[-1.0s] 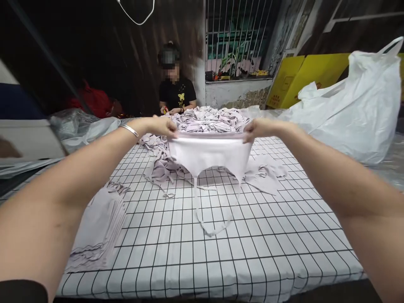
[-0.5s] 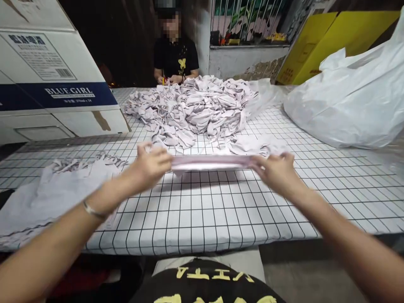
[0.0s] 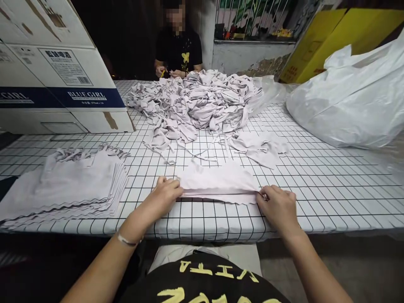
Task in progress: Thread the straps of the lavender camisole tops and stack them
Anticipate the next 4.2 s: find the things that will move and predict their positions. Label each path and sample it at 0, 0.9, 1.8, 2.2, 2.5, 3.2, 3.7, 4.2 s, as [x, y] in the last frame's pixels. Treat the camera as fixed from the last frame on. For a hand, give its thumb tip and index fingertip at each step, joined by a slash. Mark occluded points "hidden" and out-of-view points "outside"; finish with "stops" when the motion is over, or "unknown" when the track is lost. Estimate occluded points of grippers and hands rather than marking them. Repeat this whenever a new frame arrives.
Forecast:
lavender camisole top: [218, 183] [216, 190] stops
left hand: [173, 193]/[177, 201] [197, 139]/[197, 136] [210, 128]/[214, 120] [210, 139]/[208, 142] [212, 140]/[209, 143] [213, 144]/[210, 146] [215, 144]/[211, 146] [215, 146]/[212, 148]
right hand: [260, 194]/[261, 198] [202, 219]/[197, 193] [209, 138]/[208, 134] [223, 134]/[221, 135] [224, 144]/[220, 138] [216, 144]/[215, 144] stops

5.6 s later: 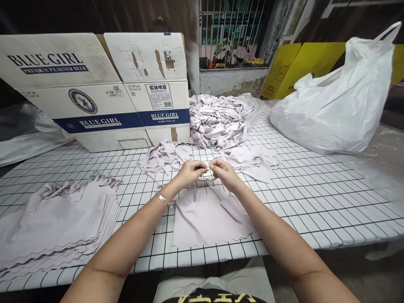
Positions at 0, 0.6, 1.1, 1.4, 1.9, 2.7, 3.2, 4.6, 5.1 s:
left hand: [208, 171]/[208, 171] [211, 171]/[210, 171] [209, 170]/[207, 170] [198, 153]/[193, 152] [196, 154]/[200, 156] [194, 159]/[197, 164] [195, 160]/[198, 164] [200, 208]/[197, 207] [200, 208]/[199, 210]
right hand: [210, 166]/[212, 167] [212, 164]/[214, 167] [219, 160]/[219, 162] [240, 155]/[241, 151] [203, 153]/[201, 155] [196, 164]/[202, 162] [197, 165]/[203, 164] [204, 185]/[209, 185] [200, 200]/[204, 201]

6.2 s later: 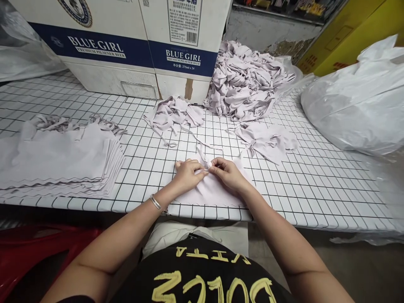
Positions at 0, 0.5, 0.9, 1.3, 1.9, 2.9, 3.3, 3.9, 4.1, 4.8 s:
lavender camisole top: [211, 189] [211, 189] [211, 182] [204, 186] [200, 184] [203, 183] [215, 193] [212, 192] stops
left hand: [208, 172]/[206, 175] [208, 172]/[205, 177] [190, 177]/[181, 165] [170, 186]/[165, 185] [242, 238]/[252, 208] [243, 157]/[253, 173] [255, 162]/[256, 164] [225, 181]/[221, 177] [223, 180]/[222, 175] [227, 179]/[221, 181]
right hand: [210, 167]/[212, 169] [204, 167]/[208, 162] [224, 150]/[230, 146] [250, 193]/[256, 196] [234, 164]/[243, 166] [248, 182]/[253, 183] [254, 190]/[247, 188] [247, 157]/[248, 157] [242, 161]/[244, 163] [230, 176]/[234, 180]

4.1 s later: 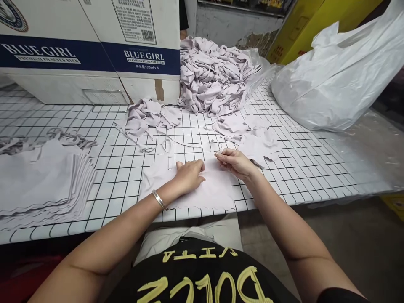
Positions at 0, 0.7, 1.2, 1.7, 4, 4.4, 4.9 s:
lavender camisole top: [193, 190] [192, 193] [191, 194] [191, 194] outside [8, 181] [15, 183]
left hand: [204, 177]/[203, 172] [206, 176]/[202, 179] [207, 175]/[202, 178] [206, 175]/[203, 178] outside outside outside
right hand: [217, 156]/[220, 157] [209, 172]/[213, 175] [206, 172]/[210, 175] [200, 168]/[204, 168] unknown

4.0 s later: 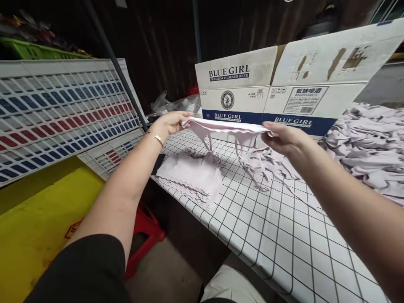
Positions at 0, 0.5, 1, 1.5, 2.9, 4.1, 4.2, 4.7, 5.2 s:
lavender camisole top: [224, 131] [188, 169] stops
lavender camisole top: [268, 164] [268, 164] [268, 164] [268, 164] [263, 155] outside outside [368, 288] [398, 258]
left hand: [189, 123]/[194, 117] [167, 167]/[170, 162] [176, 162]/[169, 165] [184, 138]/[180, 138] [254, 138]/[255, 139] outside outside/[403, 231] [403, 296]/[400, 293] outside

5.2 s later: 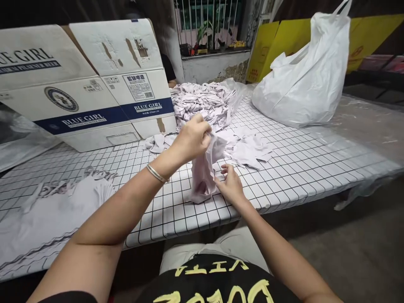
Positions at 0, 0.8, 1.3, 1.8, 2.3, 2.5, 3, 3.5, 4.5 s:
lavender camisole top: [206, 167] [181, 137] [191, 171] [195, 190] [192, 198] [193, 196] [187, 194] [185, 199] [188, 203]
left hand: [207, 136]/[212, 138] [134, 119]/[131, 110] [154, 190]/[152, 193] [153, 220]/[159, 219] [172, 172]/[165, 175] [174, 164]/[172, 165] [170, 133]/[172, 132] [173, 155]/[181, 154] [184, 195]/[183, 197]
right hand: [215, 176]/[222, 167] [215, 127]/[220, 120] [233, 167]/[230, 165] [240, 194]/[236, 191] [171, 221]/[163, 200] [170, 233]/[160, 209] [168, 206]/[163, 196] [172, 160]/[172, 164] [181, 178]/[186, 180]

